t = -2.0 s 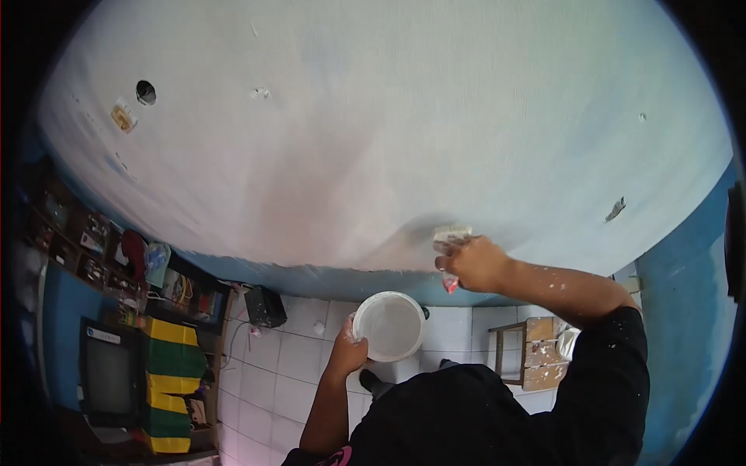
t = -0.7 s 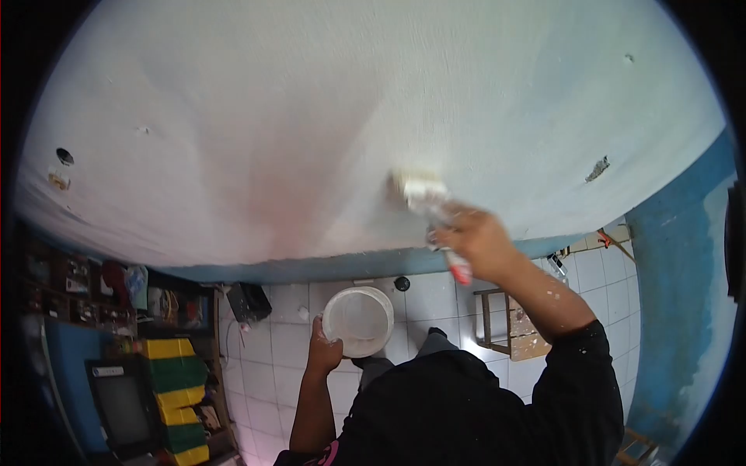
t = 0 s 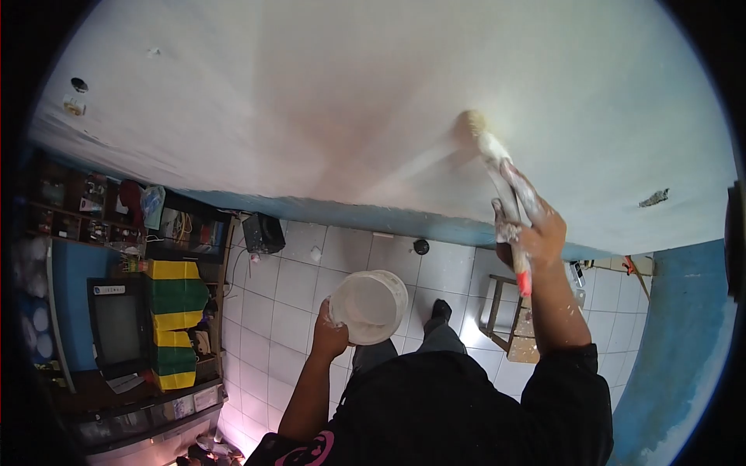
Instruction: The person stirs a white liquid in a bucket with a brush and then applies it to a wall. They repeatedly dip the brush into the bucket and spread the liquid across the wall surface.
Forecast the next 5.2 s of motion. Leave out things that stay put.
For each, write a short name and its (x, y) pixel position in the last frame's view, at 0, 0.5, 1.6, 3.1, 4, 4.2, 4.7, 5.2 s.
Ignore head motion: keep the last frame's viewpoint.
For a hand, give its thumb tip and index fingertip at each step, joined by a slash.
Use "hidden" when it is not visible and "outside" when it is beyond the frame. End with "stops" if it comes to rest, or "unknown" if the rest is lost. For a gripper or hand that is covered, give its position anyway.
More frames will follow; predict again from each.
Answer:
white plastic paint bucket: (369, 306) (337, 292) (265, 286) (219, 263) (216, 259) (206, 254) (201, 259) (188, 229)
wide paintbrush with red-tipped handle: (501, 186) (366, 215) (299, 216) (196, 185) (220, 183) (246, 212) (198, 184) (115, 152)
left hand: (341, 325)/(332, 297) (317, 302)/(315, 279) (249, 296)/(247, 276) (205, 276)/(205, 262) (203, 268)/(207, 258) (193, 265)/(197, 252) (189, 268)/(192, 256) (177, 242)/(179, 228)
right hand: (495, 215)/(501, 219) (363, 242)/(366, 239) (300, 233)/(297, 230) (197, 200)/(192, 197) (218, 202)/(214, 200) (245, 225)/(244, 221) (197, 203)/(199, 201) (120, 158)/(118, 166)

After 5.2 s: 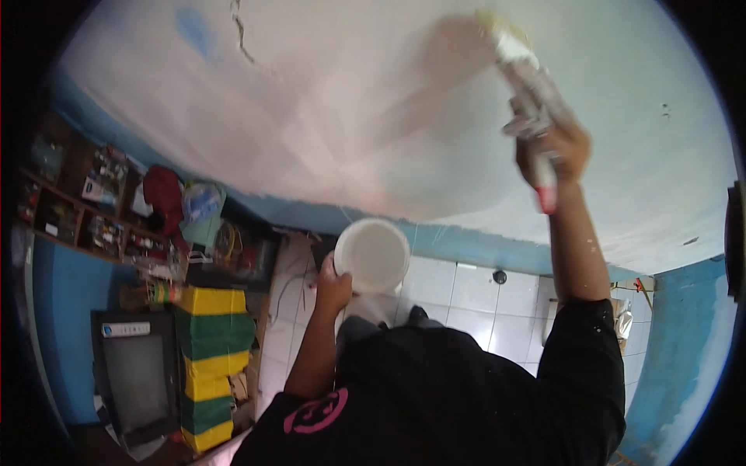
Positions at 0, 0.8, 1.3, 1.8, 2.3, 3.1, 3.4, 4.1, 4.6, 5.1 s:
white plastic paint bucket: (372, 257) (345, 246) (319, 245) (314, 241) (349, 235) (403, 255) (401, 253) (369, 255) (315, 244) (285, 237)
wide paintbrush with red-tipped handle: (527, 99) (334, 271) (315, 250) (293, 245) (351, 227) (399, 245) (404, 241) (381, 245) (334, 251) (287, 257)
left hand: (347, 276)/(343, 253) (330, 269)/(335, 265) (303, 267)/(313, 250) (299, 262)/(304, 239) (335, 259)/(330, 235) (386, 271)/(380, 246) (384, 274)/(383, 255) (363, 284)/(363, 275) (311, 276)/(312, 264) (286, 265)/(284, 252)
right hand: (514, 112)/(522, 128) (340, 274)/(339, 272) (313, 253)/(314, 249) (296, 251)/(297, 244) (358, 250)/(359, 246) (402, 267)/(402, 262) (400, 262)/(402, 259) (372, 267)/(374, 262) (318, 264)/(320, 264) (281, 256)/(280, 261)

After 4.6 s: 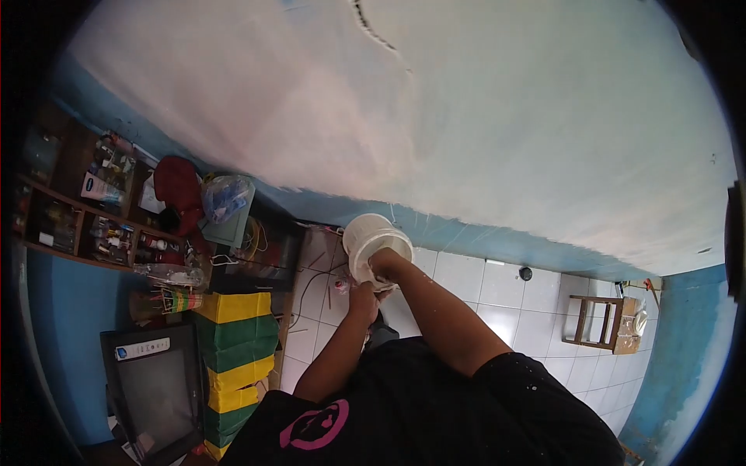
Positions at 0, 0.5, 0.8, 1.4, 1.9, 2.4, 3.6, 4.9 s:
white plastic paint bucket: (377, 248) (340, 240) (338, 248) (334, 246) (383, 268) (459, 266) (310, 226) (301, 226)
wide paintbrush with red-tipped handle: (398, 256) (345, 263) (337, 237) (331, 263) (442, 294) (582, 227) hidden outside
left hand: (374, 284)/(372, 270) (343, 272)/(338, 257) (333, 278)/(328, 262) (334, 279)/(332, 264) (352, 283)/(362, 268) (412, 267)/(416, 257) (267, 227)/(286, 205) (263, 232)/(283, 211)
right hand: (375, 269)/(376, 269) (338, 262)/(336, 268) (336, 255)/(339, 252) (333, 280)/(336, 274) (467, 332)/(441, 311) (565, 280)/(578, 268) unknown

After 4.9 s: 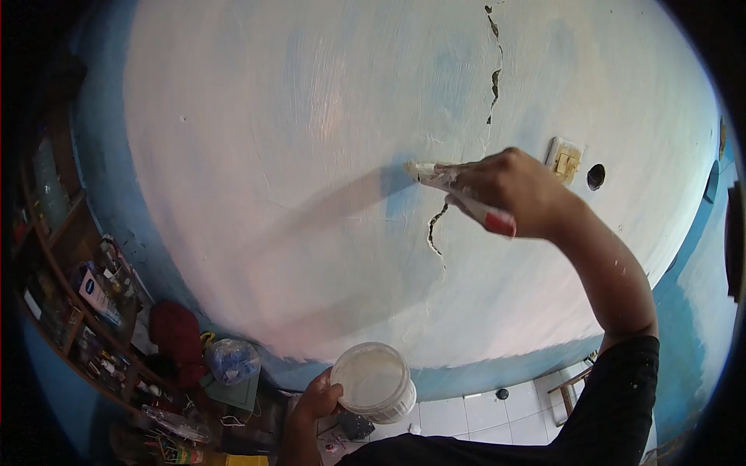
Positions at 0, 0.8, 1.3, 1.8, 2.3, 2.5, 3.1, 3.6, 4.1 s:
white plastic paint bucket: (374, 382) (382, 386) (375, 394) (373, 397) (377, 394) (382, 394) (380, 397) (387, 401) (375, 397)
wide paintbrush with red-tipped handle: (456, 190) (452, 188) (407, 259) (418, 212) (498, 99) (447, 169) (463, 112) (497, 18) (454, 261)
left hand: (340, 390)/(350, 373) (350, 390)/(358, 372) (343, 399)/(349, 383) (342, 403)/(347, 388) (346, 400)/(351, 384) (350, 400)/(356, 384) (347, 403)/(353, 388) (354, 404)/(360, 388) (344, 406)/(349, 389)
right hand: (465, 201)/(452, 183) (454, 200)/(450, 193) (415, 269)/(404, 256) (426, 239)/(415, 218) (492, 109)/(486, 92) (455, 190)/(439, 178) (478, 138)/(458, 126) (506, 40)/(490, 21) (467, 272)/(453, 266)

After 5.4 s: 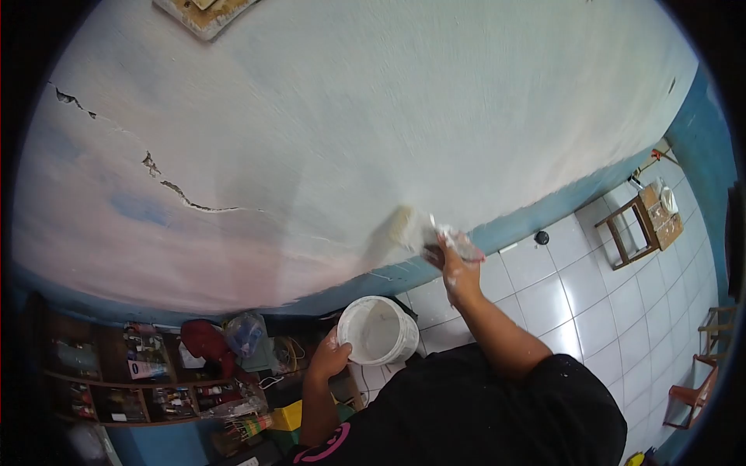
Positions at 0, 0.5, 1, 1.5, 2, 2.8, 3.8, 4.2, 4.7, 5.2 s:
white plastic paint bucket: (378, 331) (351, 337) (351, 335) (373, 326) (405, 321) (390, 319) (373, 318) (388, 318) (448, 288) (486, 265)
wide paintbrush with red-tipped handle: (431, 235) (429, 269) (402, 230) (405, 220) (395, 176) (400, 210) (410, 249) (408, 203) (554, 140) (571, 148)
left hand: (347, 348)/(351, 323) (321, 345)/(323, 325) (325, 347)/(323, 326) (349, 342)/(348, 324) (384, 346)/(381, 330) (369, 341)/(366, 325) (351, 335)/(350, 320) (365, 334)/(364, 318) (423, 307)/(419, 292) (465, 288)/(461, 275)
right hand: (442, 236)/(440, 232) (436, 259)/(434, 257) (407, 245)/(409, 232) (404, 230)/(403, 225) (398, 188)/(394, 181) (405, 227)/(402, 222) (404, 244)/(404, 247) (401, 215)/(396, 207) (565, 130)/(537, 127) (569, 136)/(558, 144)

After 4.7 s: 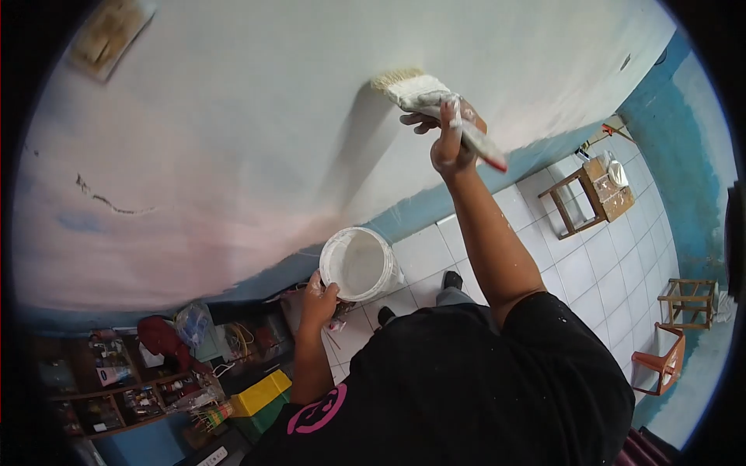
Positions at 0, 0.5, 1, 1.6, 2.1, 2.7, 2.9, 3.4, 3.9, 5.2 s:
white plastic paint bucket: (360, 264) (399, 240) (407, 225) (418, 221) (483, 186) (505, 186) (504, 184) (516, 181) (517, 186) (568, 177)
wide paintbrush with red-tipped handle: (437, 111) (480, 118) (481, 154) (488, 162) (548, 94) (559, 80) (530, 133) (598, 80) (603, 69) (627, 76)
left hand: (335, 285)/(333, 269) (377, 263)/(373, 251) (385, 241)/(380, 227) (397, 237)/(393, 224) (466, 201)/(458, 189) (497, 202)/(484, 190) (495, 198)/(481, 186) (507, 195)/(494, 182) (507, 201)/(496, 186) (564, 187)/(554, 178)
right hand: (445, 98)/(421, 99) (476, 106)/(466, 114) (476, 149)/(470, 151) (485, 154)/(483, 154) (546, 100)/(544, 95) (558, 91)/(557, 81) (531, 150)/(529, 138) (601, 81)/(589, 73) (602, 62)/(593, 64) (628, 76)/(624, 76)

